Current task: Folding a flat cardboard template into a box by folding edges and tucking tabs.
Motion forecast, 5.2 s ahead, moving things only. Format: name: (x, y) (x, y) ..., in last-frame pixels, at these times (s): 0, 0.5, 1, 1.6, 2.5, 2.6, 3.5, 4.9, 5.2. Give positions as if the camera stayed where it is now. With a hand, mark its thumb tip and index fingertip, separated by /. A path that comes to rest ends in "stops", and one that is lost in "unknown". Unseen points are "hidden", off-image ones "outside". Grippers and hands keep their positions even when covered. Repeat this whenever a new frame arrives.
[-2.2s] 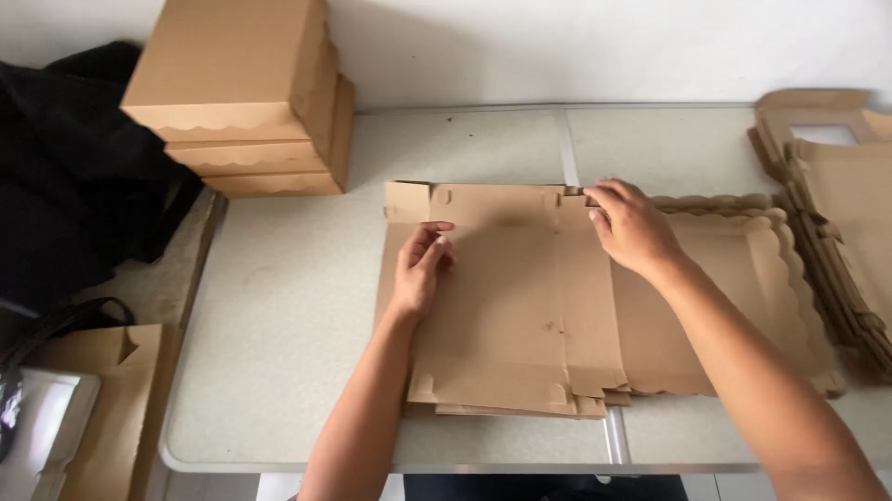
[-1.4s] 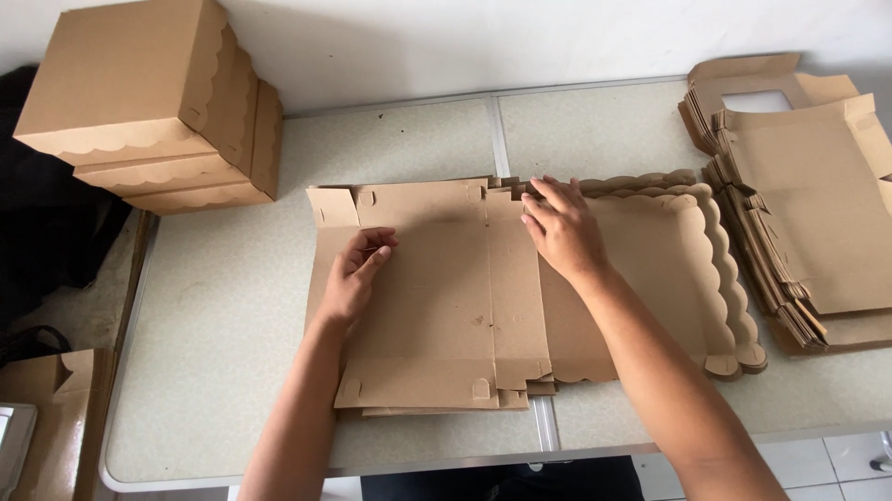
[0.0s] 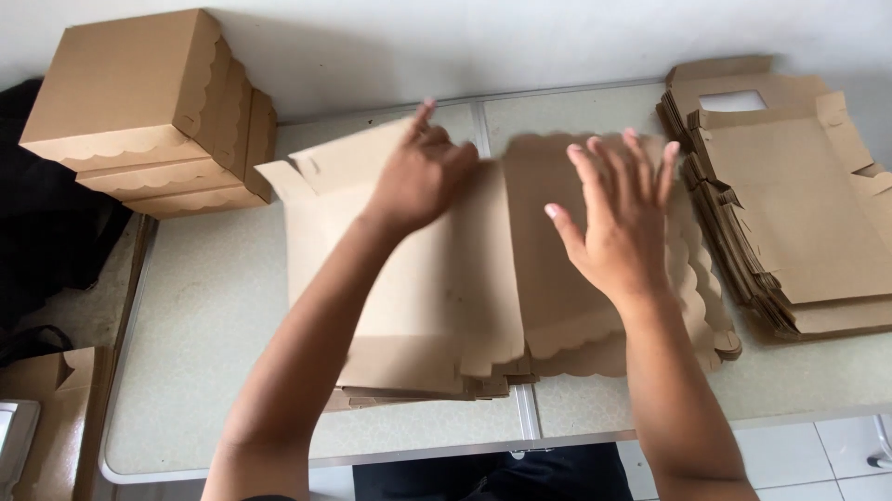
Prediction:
brown cardboard box template with scalloped lid: (477, 255) (378, 171) (430, 196) (435, 225) (440, 238) (439, 239) (422, 195) (415, 200) (418, 202)
left hand: (472, 161)/(464, 165) (294, 4)/(293, 17) (335, 127)/(342, 139) (361, 189)/(359, 183) (374, 162)/(381, 149) (369, 169)/(374, 150) (350, 159)/(349, 138) (392, 287)/(396, 242) (461, 328)/(501, 286)
right hand: (550, 202)/(573, 146) (524, 217)/(500, 248) (525, 208)/(529, 232) (532, 208)/(529, 186) (534, 221)/(526, 193) (529, 225)/(521, 199) (513, 301)/(506, 206) (498, 340)/(497, 337) (499, 341)/(493, 333)

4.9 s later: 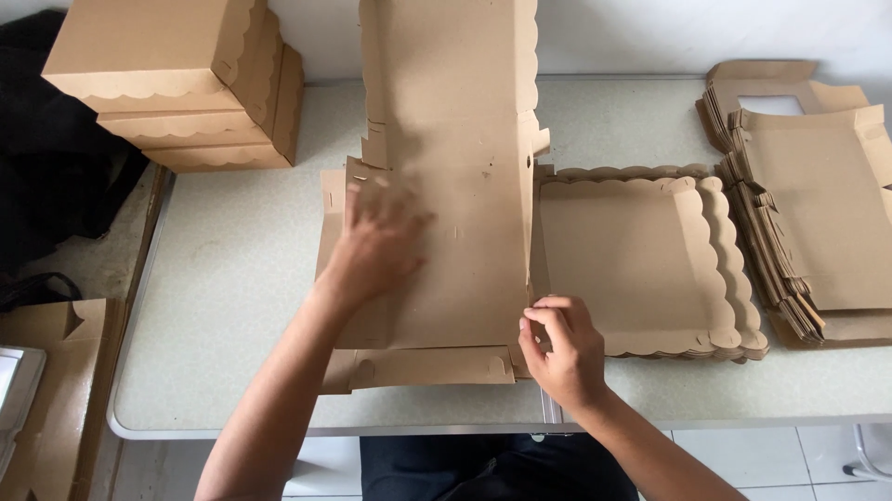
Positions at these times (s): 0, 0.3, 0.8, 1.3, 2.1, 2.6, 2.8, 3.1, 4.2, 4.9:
brown cardboard box template with scalloped lid: (449, 174) (450, 177) (452, 178) (453, 179) (456, 175) (453, 172) (453, 175) (453, 176) (443, 188) (427, 187)
left hand: (422, 261)/(431, 214) (489, 307)/(533, 268) (502, 301)/(546, 256) (511, 316)/(544, 273) (528, 326)/(525, 278) (436, 308)/(384, 253) (387, 292)/(342, 293) (343, 287)/(340, 283) (366, 310)/(363, 302) (350, 304)/(285, 257)
right hand: (527, 322)/(528, 318) (529, 323)/(525, 314) (520, 332)/(510, 320) (557, 319)/(569, 295) (539, 294)/(549, 261) (545, 260)/(556, 247) (545, 259)/(553, 247) (539, 276)/(543, 262) (538, 303)/(552, 308) (499, 341)/(523, 333)

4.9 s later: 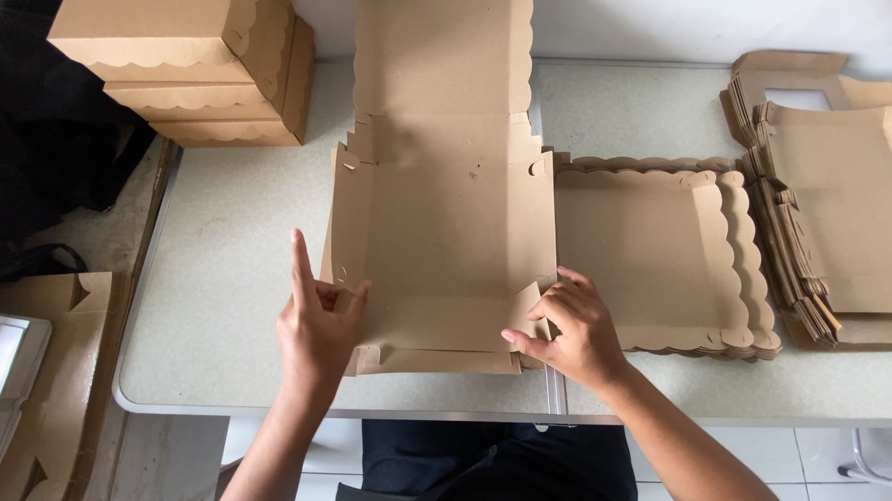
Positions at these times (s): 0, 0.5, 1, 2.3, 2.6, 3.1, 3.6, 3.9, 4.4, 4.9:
brown cardboard box template with scalloped lid: (442, 170) (443, 165) (455, 155) (442, 152) (441, 153) (438, 154) (437, 153) (436, 156) (451, 157) (468, 161)
left hand: (359, 287)/(295, 237) (355, 272)/(353, 232) (410, 254)/(412, 221) (521, 245)/(515, 264) (521, 250)/(518, 270) (519, 246)/(512, 270) (505, 263)/(512, 270) (512, 269)/(513, 258) (480, 227)/(470, 216) (398, 225)/(383, 178)
right hand: (508, 330)/(534, 323) (496, 294)/(509, 250) (535, 232)/(549, 223) (554, 251)/(564, 269) (533, 258)/(538, 268) (527, 256)/(535, 269) (526, 254)/(530, 265) (517, 270)/(526, 277) (570, 246)/(573, 263) (582, 211)/(618, 201)

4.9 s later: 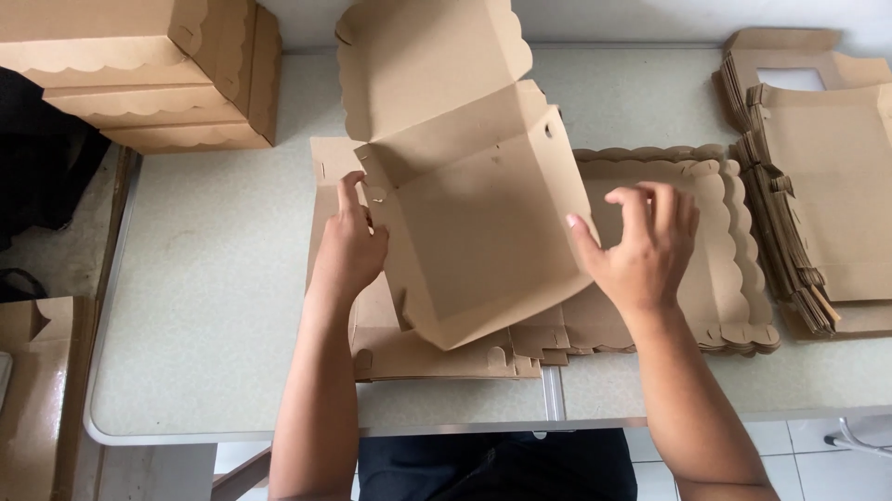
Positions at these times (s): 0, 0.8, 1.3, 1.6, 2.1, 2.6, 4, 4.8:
brown cardboard box template with scalloped lid: (453, 160) (479, 160) (485, 165) (486, 163) (503, 131) (511, 120) (544, 122) (549, 121)
left hand: (380, 233)/(362, 183) (403, 222)/(394, 176) (391, 124)/(388, 114) (407, 134)/(394, 106) (408, 82)/(418, 49) (424, 244)/(419, 191) (466, 241)/(441, 200) (467, 242)/(461, 224)
right hand: (576, 213)/(614, 201) (456, 332)/(441, 313) (463, 334)/(445, 318) (470, 325)/(444, 308) (484, 267)/(461, 253) (477, 266)/(456, 252) (494, 265)/(478, 245) (498, 259)/(479, 235)

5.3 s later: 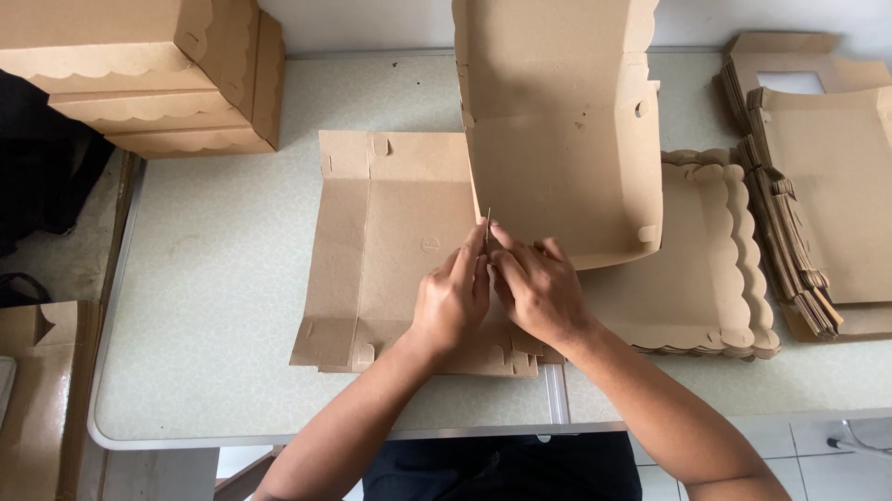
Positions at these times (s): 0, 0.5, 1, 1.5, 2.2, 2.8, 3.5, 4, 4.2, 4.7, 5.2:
brown cardboard box template with scalloped lid: (557, 125) (558, 128) (537, 135) (525, 143) (491, 182) (493, 187) (480, 187) stops
left hand: (478, 262)/(484, 225) (472, 249)/(462, 208) (433, 251)/(411, 181) (416, 245)/(399, 181) (515, 236)/(511, 197) (551, 163)/(594, 139) (544, 151)/(551, 153) (529, 159)/(554, 161) (546, 196)/(578, 162) (400, 177)/(390, 158) (392, 194)/(405, 154)
right hand: (494, 262)/(492, 258) (495, 276)/(480, 269) (524, 275)/(524, 255) (599, 195)/(608, 200) (580, 235)/(583, 202) (586, 229)/(580, 175) (590, 232)/(577, 176) (581, 227)/(576, 183) (574, 215)/(573, 185) (568, 208)/(574, 183) (565, 208)/(571, 180)

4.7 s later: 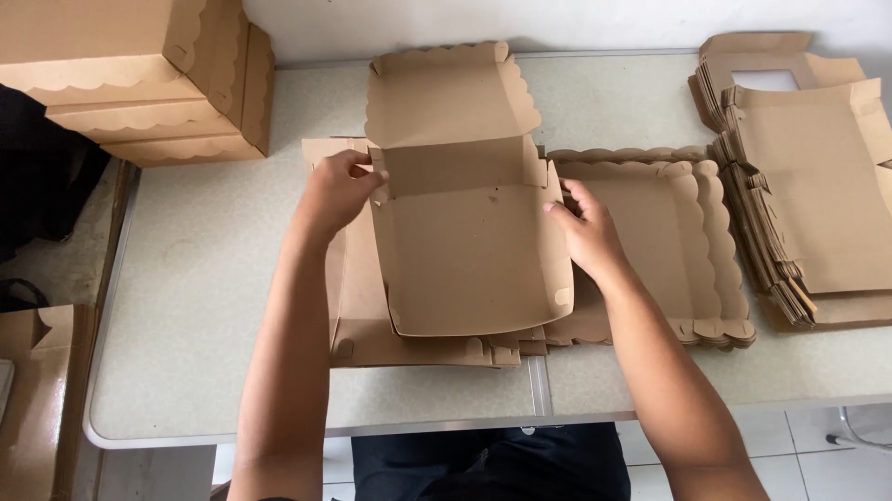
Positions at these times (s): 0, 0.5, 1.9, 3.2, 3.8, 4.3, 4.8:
left hand: (382, 180)/(373, 163) (375, 197)/(388, 158) (379, 193)/(363, 170) (379, 194)/(357, 168) (384, 193)/(369, 173) (374, 193)/(365, 173) (376, 189)/(366, 174)
right hand: (547, 207)/(553, 183) (544, 206)/(549, 179) (384, 180)/(398, 190) (389, 205)/(395, 191) (389, 209)/(389, 191) (391, 211)/(390, 192) (394, 213)/(380, 204)

